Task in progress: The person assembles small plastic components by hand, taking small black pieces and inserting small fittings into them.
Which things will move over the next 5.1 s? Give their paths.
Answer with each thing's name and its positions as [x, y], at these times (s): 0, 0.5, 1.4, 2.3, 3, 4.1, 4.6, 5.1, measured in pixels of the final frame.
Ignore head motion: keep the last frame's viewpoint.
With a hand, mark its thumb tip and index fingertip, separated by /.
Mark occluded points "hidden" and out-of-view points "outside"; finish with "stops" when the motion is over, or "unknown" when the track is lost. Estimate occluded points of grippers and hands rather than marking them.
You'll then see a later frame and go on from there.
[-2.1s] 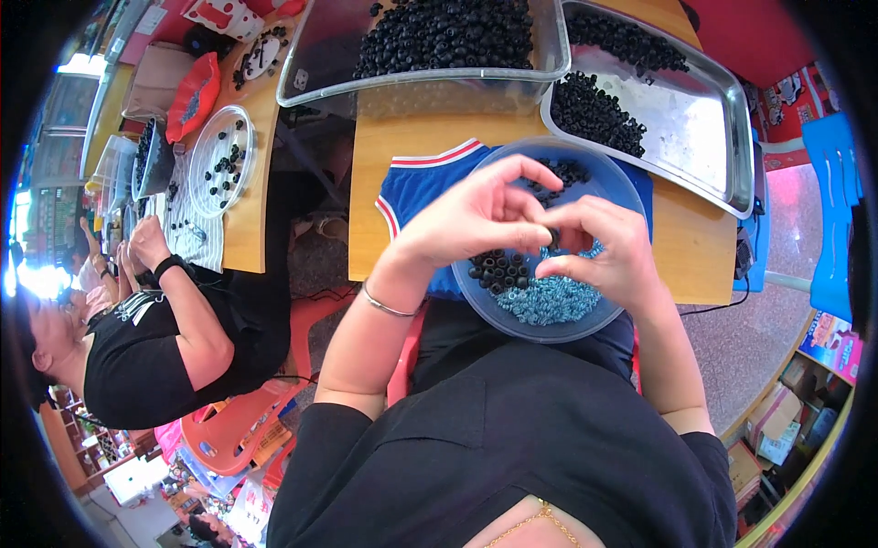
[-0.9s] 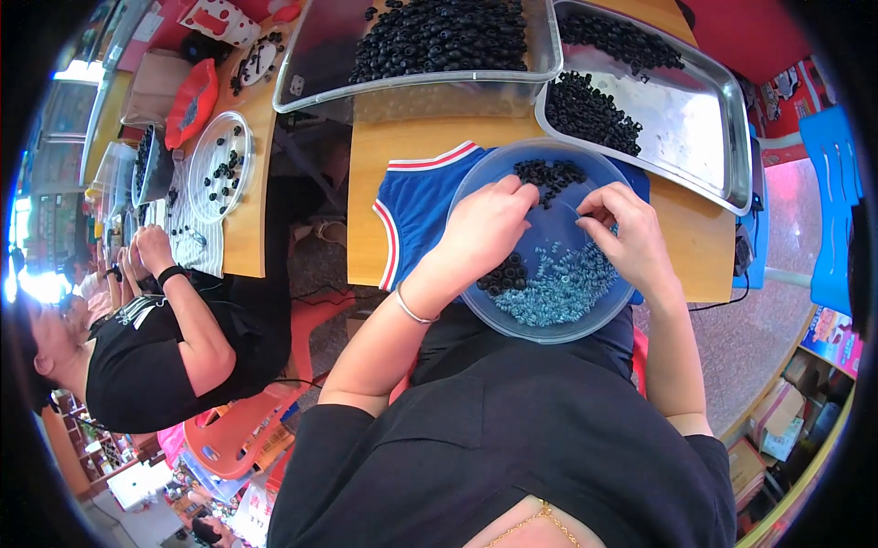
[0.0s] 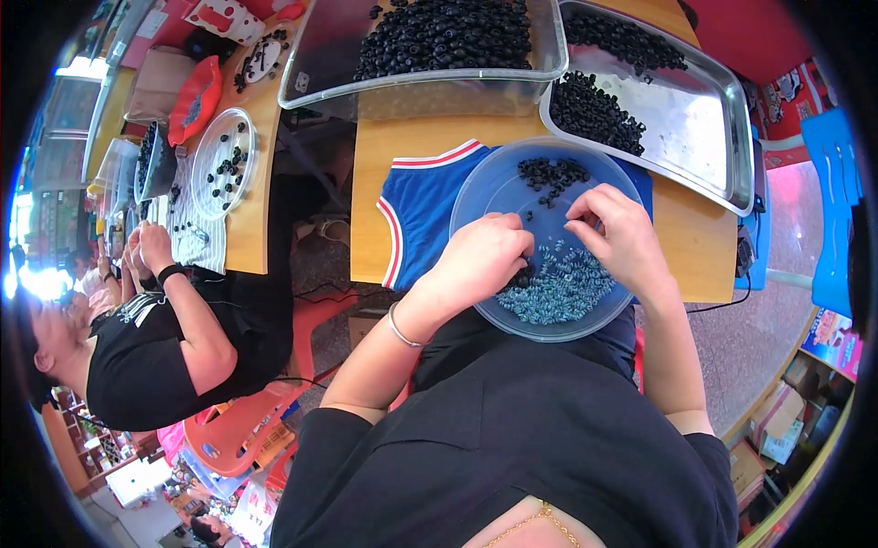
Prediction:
left hand: [523, 261]/[527, 250] [512, 245]/[517, 232] [537, 249]/[546, 238] [546, 238]/[549, 223] [554, 237]/[556, 222] stops
right hand: [579, 224]/[582, 216] [577, 241]/[570, 232] [579, 237]/[572, 228] [565, 235]/[569, 227] [570, 231]/[572, 224] [575, 225]/[575, 214] [573, 231]/[578, 224] [575, 229]/[579, 220]

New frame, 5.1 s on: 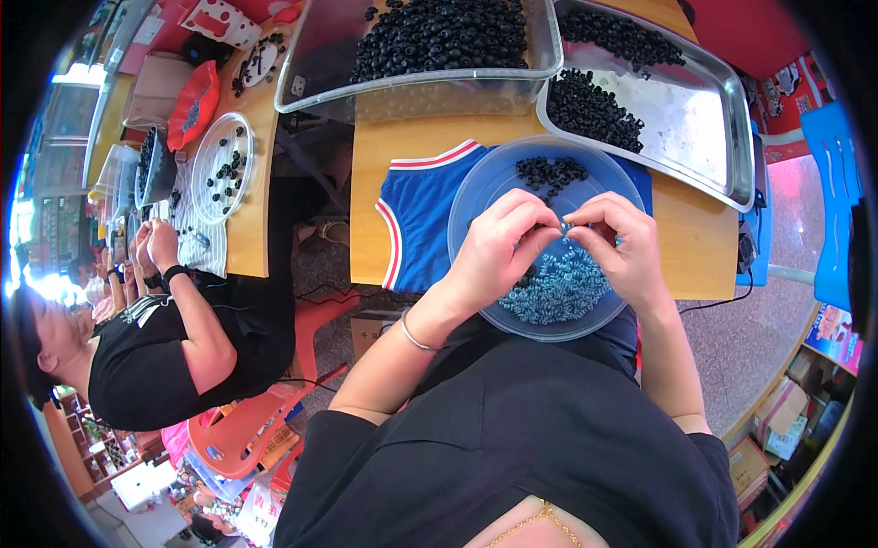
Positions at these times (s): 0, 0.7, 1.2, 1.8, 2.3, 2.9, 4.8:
left hand: [556, 235]/[553, 221] [554, 236]/[558, 220] [552, 237]/[557, 223] [558, 244]/[556, 239] [559, 243]/[556, 233] [555, 236]/[552, 230] [552, 228]/[545, 237]

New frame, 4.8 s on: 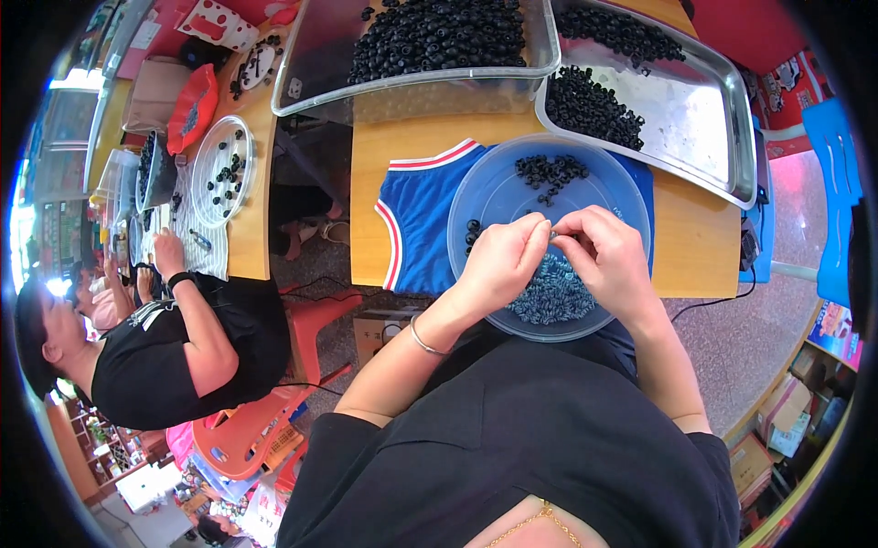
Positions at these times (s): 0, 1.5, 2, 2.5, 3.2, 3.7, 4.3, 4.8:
small translucent blue fitting: [553, 233] [559, 224] [568, 219] [556, 229] hidden hidden hidden hidden
left hand: [553, 228]/[546, 237] [547, 214]/[545, 245] [539, 213]/[534, 228] [525, 212]/[535, 205] [528, 214]/[538, 201] [518, 206]/[527, 195] [515, 211]/[521, 200] [522, 212]/[527, 204]
right hand: [564, 235]/[568, 224] [574, 225]/[573, 210] [579, 225]/[578, 207] [570, 232]/[567, 214] [572, 233]/[574, 214] [581, 219]/[576, 206] [570, 226]/[563, 217] [561, 229]/[559, 215]

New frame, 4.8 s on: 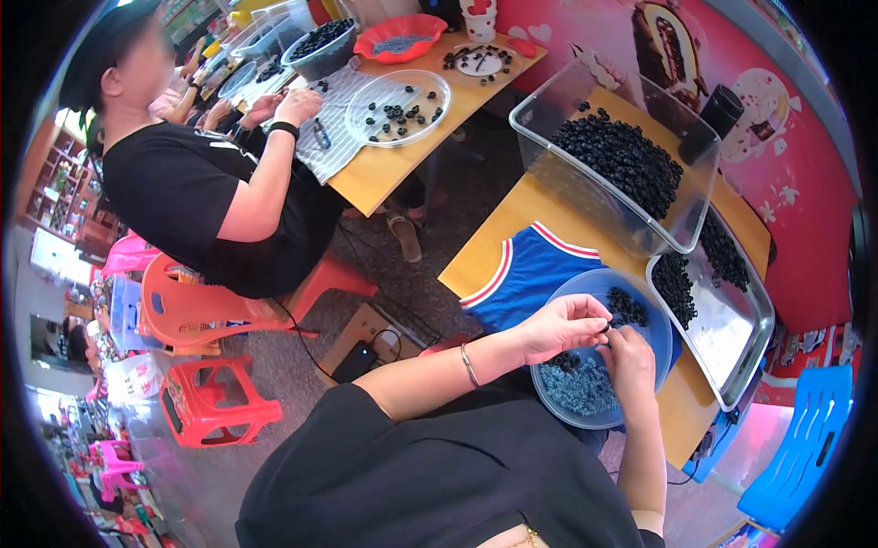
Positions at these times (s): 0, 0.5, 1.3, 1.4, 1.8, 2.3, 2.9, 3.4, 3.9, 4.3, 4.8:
black plastic bead: [606, 326] [599, 332] [612, 343] [617, 342] [616, 345] [614, 347] [608, 341] [612, 338] [617, 348] [617, 350] [606, 366]
left hand: [605, 316]/[609, 313] [597, 323]/[603, 317] [609, 335]/[616, 331] [611, 336]/[618, 331] [610, 335]/[617, 334] [606, 340]/[618, 333] [604, 337]/[617, 330] [606, 331]/[623, 325] [608, 340]/[617, 333] [610, 340]/[615, 333] [609, 358]/[621, 331]
right hand: [606, 347]/[613, 336] [611, 343]/[619, 338] [616, 350]/[628, 346] [618, 350]/[630, 347] [615, 349]/[626, 344] [650, 354]/[643, 348] [632, 360]/[630, 344] [628, 358]/[635, 334] [613, 362]/[630, 361] [612, 360]/[629, 360] [598, 376]/[614, 356]

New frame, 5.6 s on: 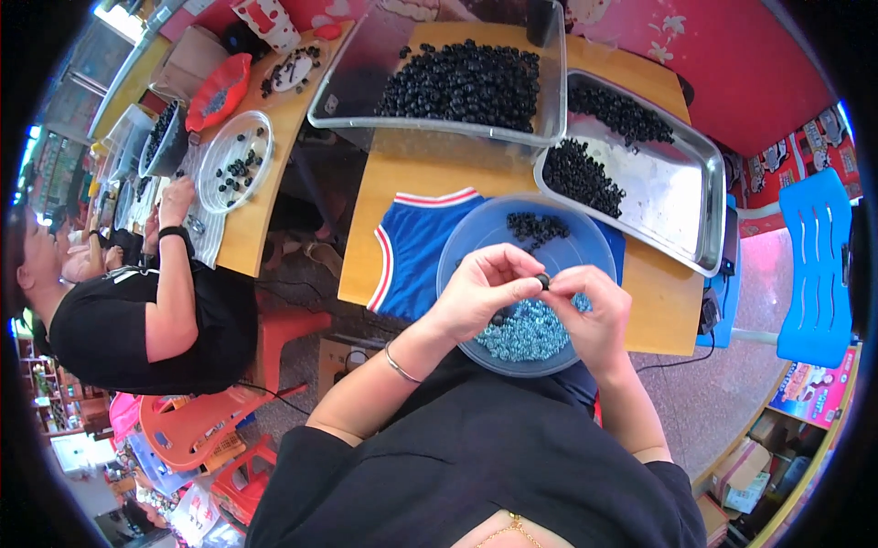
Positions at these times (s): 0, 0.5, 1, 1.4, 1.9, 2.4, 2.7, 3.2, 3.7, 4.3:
black plastic bead: [542, 281] [513, 110] hidden hidden hidden hidden hidden hidden hidden hidden
small translucent blue fitting: hidden hidden hidden hidden hidden [543, 289] [544, 300] [539, 314] [549, 293] [546, 282]
left hand: [538, 282]/[539, 265] [511, 122]/[513, 100] [510, 273]/[517, 253] [510, 267]/[513, 255] [536, 296]/[539, 286] [538, 289]/[539, 282] [535, 303]/[538, 291] [546, 289]/[533, 318] [545, 297]/[544, 293] [543, 275]/[533, 303]
right hand: [545, 291]/[561, 286] [569, 271]/[582, 254] [550, 280]/[548, 268] [553, 289]/[552, 278] [547, 289]/[554, 285] [555, 293]/[560, 288] [558, 307]/[565, 302] [551, 317]/[562, 315] [554, 299]/[563, 288] [556, 287]/[565, 284]

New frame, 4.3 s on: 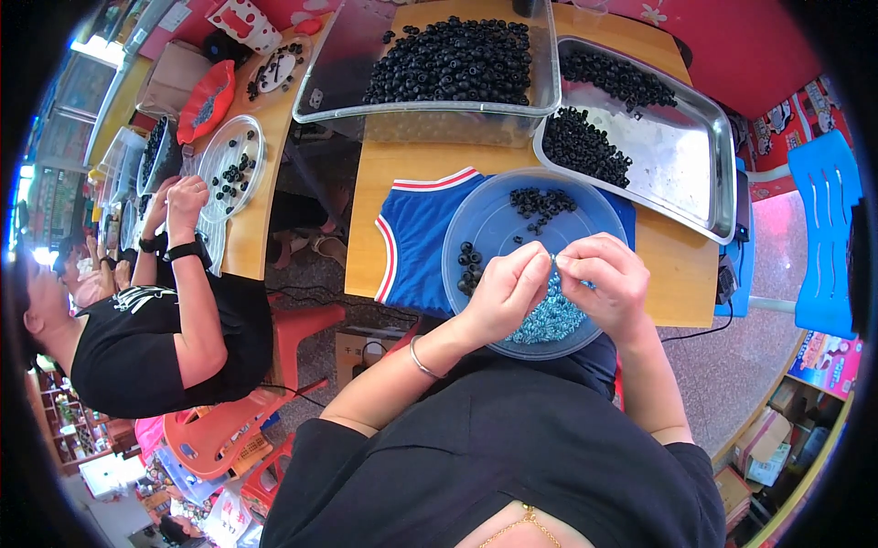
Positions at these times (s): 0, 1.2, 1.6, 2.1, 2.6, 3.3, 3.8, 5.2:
small translucent blue fitting: [554, 259] [565, 270] [594, 237] [596, 234] [585, 238] [573, 247] [538, 260] hidden
black plastic bead: hidden hidden hidden hidden hidden hidden [527, 255] [504, 232]
left hand: [550, 252]/[542, 282] [557, 279]/[547, 272] [528, 253]/[529, 228] [520, 253]/[520, 232] [508, 285]/[515, 272] [517, 289]/[522, 284] [519, 244]/[529, 236] [491, 231]/[500, 215]
right hand: [565, 264]/[574, 260] [576, 272]/[578, 261] [599, 243]/[602, 232] [606, 231]/[603, 223] [594, 236]/[591, 228] [581, 247]/[579, 239] [546, 264]/[549, 252] [532, 233]/[533, 219]

